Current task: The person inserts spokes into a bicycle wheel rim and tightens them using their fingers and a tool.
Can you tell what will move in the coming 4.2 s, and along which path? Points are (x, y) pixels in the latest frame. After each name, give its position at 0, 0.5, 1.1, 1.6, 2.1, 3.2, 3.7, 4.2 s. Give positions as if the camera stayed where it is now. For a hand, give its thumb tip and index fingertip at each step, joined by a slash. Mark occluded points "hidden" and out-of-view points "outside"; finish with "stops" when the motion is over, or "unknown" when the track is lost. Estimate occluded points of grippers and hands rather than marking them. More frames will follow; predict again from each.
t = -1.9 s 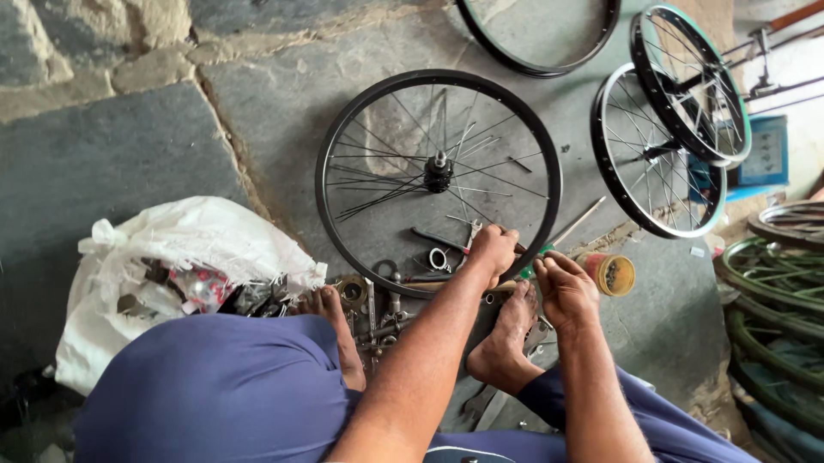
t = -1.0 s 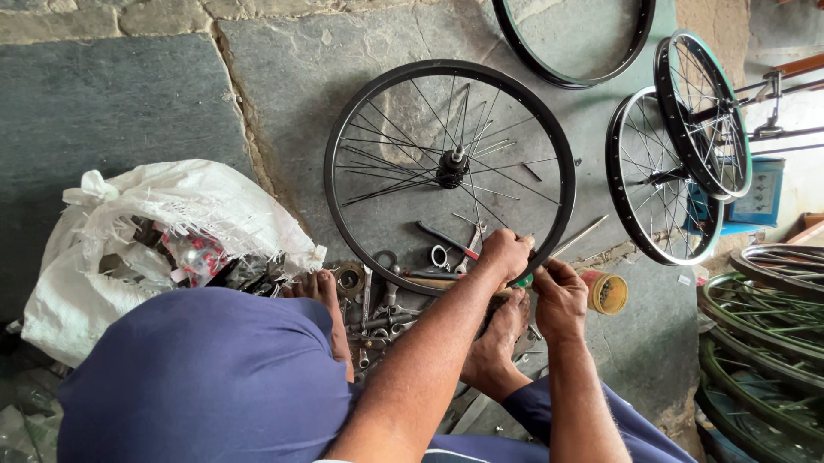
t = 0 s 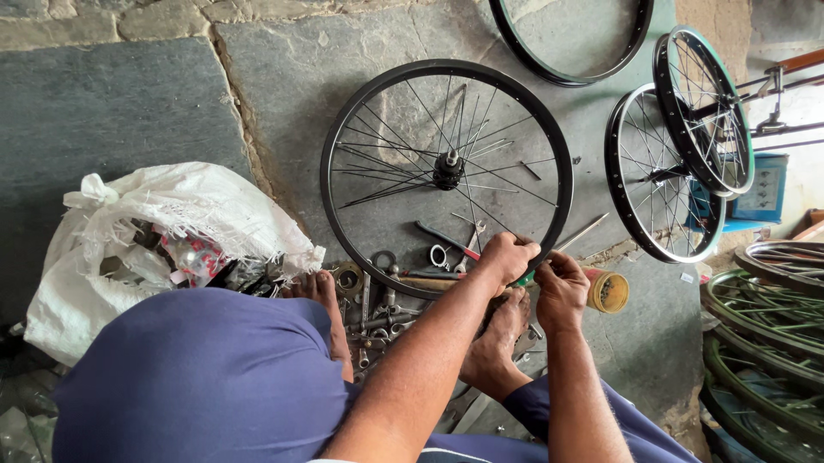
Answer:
left hand: (536, 247)/(531, 249) (534, 250)/(525, 253) (529, 247)/(519, 259) (532, 248)/(521, 260) (533, 248)/(527, 259) (510, 249)/(505, 250) (518, 247)/(508, 242) (516, 244)/(511, 237)
right hand: (539, 263)/(543, 254) (539, 266)/(541, 256) (549, 280)/(545, 270) (541, 272)/(537, 267) (544, 269)/(541, 261) (558, 247)/(555, 244) (531, 272)/(532, 265) (524, 270)/(525, 264)

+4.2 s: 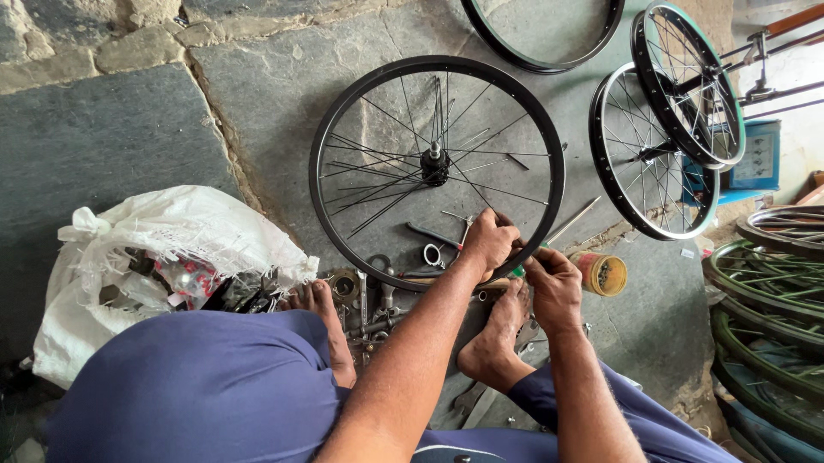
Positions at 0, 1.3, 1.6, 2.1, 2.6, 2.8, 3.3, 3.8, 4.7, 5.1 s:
partly laced black bicycle wheel: (436, 172) (437, 172) (442, 171) (437, 173) (437, 176) (434, 174) (443, 175) (446, 179) (450, 185) (459, 196)
left hand: (516, 232)/(510, 225) (522, 240)/(515, 225) (528, 238)/(511, 223) (524, 237)/(502, 227) (524, 239)/(505, 227) (520, 221)/(494, 221) (501, 246)/(507, 242) (524, 247)/(512, 247) (538, 231)/(528, 230) (372, 105)/(363, 102)
right hand: (527, 257)/(527, 252) (530, 254)/(533, 250) (531, 254)/(532, 246) (528, 255)/(529, 247) (527, 256)/(527, 248) (527, 252)/(527, 244) (521, 255)/(525, 242) (528, 253)/(530, 241) (542, 240)/(537, 238) (558, 235)/(545, 240)

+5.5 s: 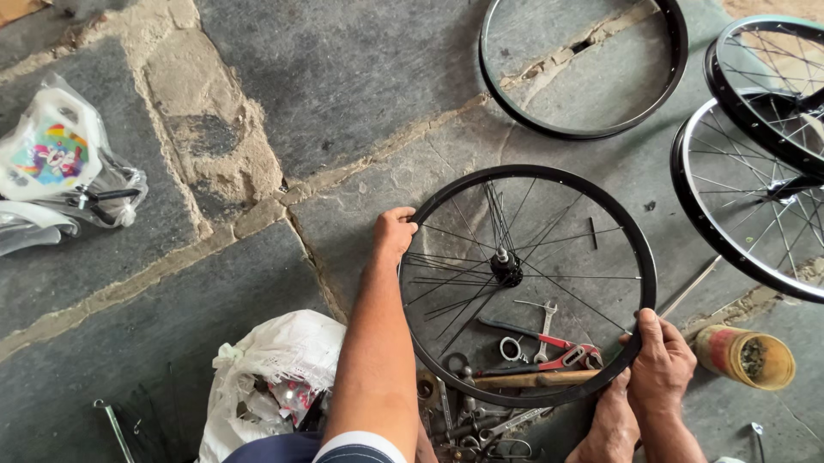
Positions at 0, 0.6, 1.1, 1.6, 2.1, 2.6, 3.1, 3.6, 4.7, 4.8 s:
partly laced black bicycle wheel: (520, 280) (517, 280) (516, 280) (512, 275) (510, 274) (509, 277) (512, 277) (508, 280) (495, 288) (489, 288)
left hand: (415, 226)/(413, 210) (416, 228)/(408, 220) (410, 234)/(404, 218) (397, 240)/(377, 238) (395, 251)/(387, 248) (390, 235)/(386, 230) (432, 195)/(434, 189) (426, 199)/(430, 192) (591, 341)/(586, 332) (584, 336)/(576, 329)
right hand: (647, 313)/(637, 316) (642, 317)/(631, 315) (639, 313)/(625, 311) (636, 310)/(620, 312) (633, 311)/(618, 311) (625, 313)/(613, 314) (630, 311)/(617, 315) (627, 312)/(618, 310) (591, 354)/(575, 363) (582, 354)/(569, 369)

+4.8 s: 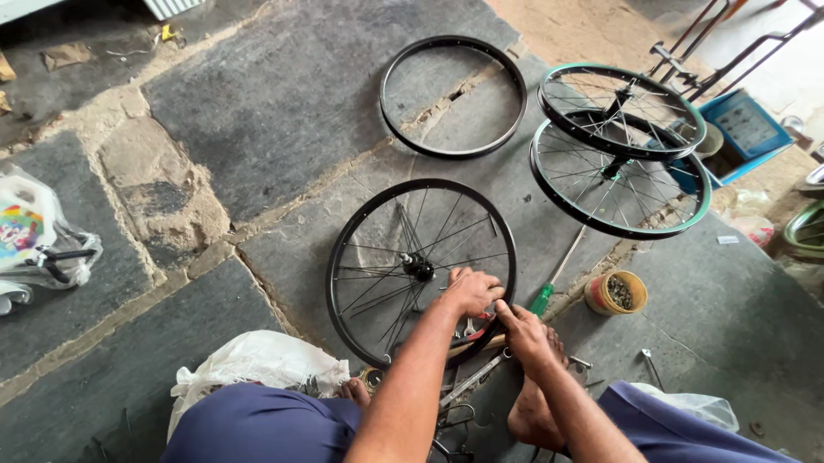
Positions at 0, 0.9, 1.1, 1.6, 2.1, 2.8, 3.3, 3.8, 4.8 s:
partly laced black bicycle wheel: (421, 273) (404, 282) (402, 282) (400, 288) (390, 281) (394, 284) (394, 281) (392, 283) (377, 290)
left hand: (501, 294)/(496, 294) (484, 272)/(481, 267) (480, 267)/(474, 248) (480, 265)/(478, 266) (425, 285)/(420, 275) (414, 317)/(406, 314) (423, 291)/(426, 290) (401, 318)/(383, 296) (459, 299)/(468, 313)
right hand: (499, 302)/(495, 320) (480, 319)/(485, 323) (476, 322)/(481, 323) (477, 340)/(486, 339) (466, 328)/(463, 333) (468, 331)/(472, 323) (468, 328)/(470, 321) (462, 332)/(466, 328) (500, 323)/(499, 314)

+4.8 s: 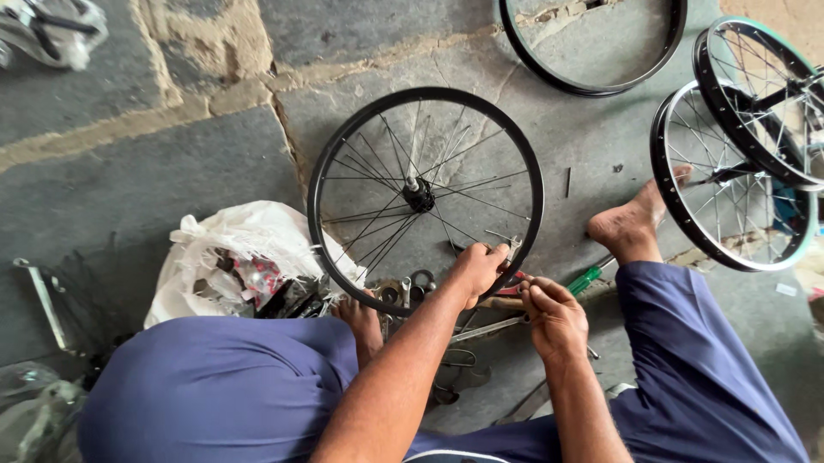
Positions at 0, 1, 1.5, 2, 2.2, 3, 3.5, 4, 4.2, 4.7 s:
left hand: (507, 246)/(507, 263) (507, 240)/(505, 250) (502, 243)/(502, 254) (501, 244)/(501, 256) (501, 244)/(500, 256) (510, 256)/(512, 262) (506, 259)/(509, 266) (503, 257)/(504, 272) (504, 260)/(505, 273) (495, 258)/(498, 264)
right hand: (538, 288)/(540, 278) (521, 262)/(532, 256) (516, 267)/(527, 264) (513, 268)/(526, 265) (514, 267)/(525, 263) (517, 272)/(519, 262) (525, 275)/(529, 265) (490, 295)/(493, 286) (483, 290)/(485, 288) (461, 298)/(463, 287)

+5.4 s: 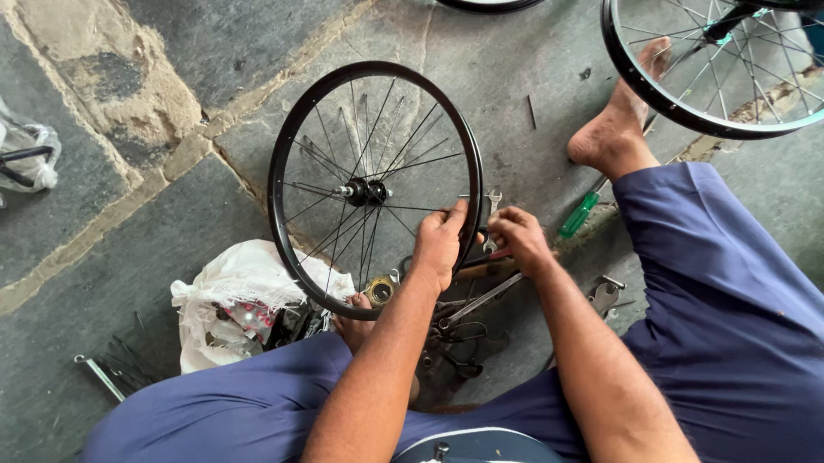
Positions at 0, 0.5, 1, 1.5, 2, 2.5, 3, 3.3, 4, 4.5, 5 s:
partly laced black bicycle wheel: (373, 192) (375, 193) (377, 187) (375, 175) (358, 166) (367, 162) (367, 166) stops
left hand: (460, 203)/(471, 215) (461, 209)/(470, 217) (452, 226)/(438, 216) (450, 217)/(455, 216) (451, 196)/(450, 196) (454, 190)/(449, 190) (457, 194)/(452, 191) (460, 196)/(450, 186) (460, 189)/(444, 186) stops
right hand: (492, 223)/(490, 222) (459, 239)/(465, 233) (460, 238)/(465, 235) (473, 217)/(478, 217) (483, 215)/(483, 207) (475, 209)/(475, 200) (472, 210)/(474, 203) (465, 208)/(469, 202) (469, 207)/(469, 198) stops

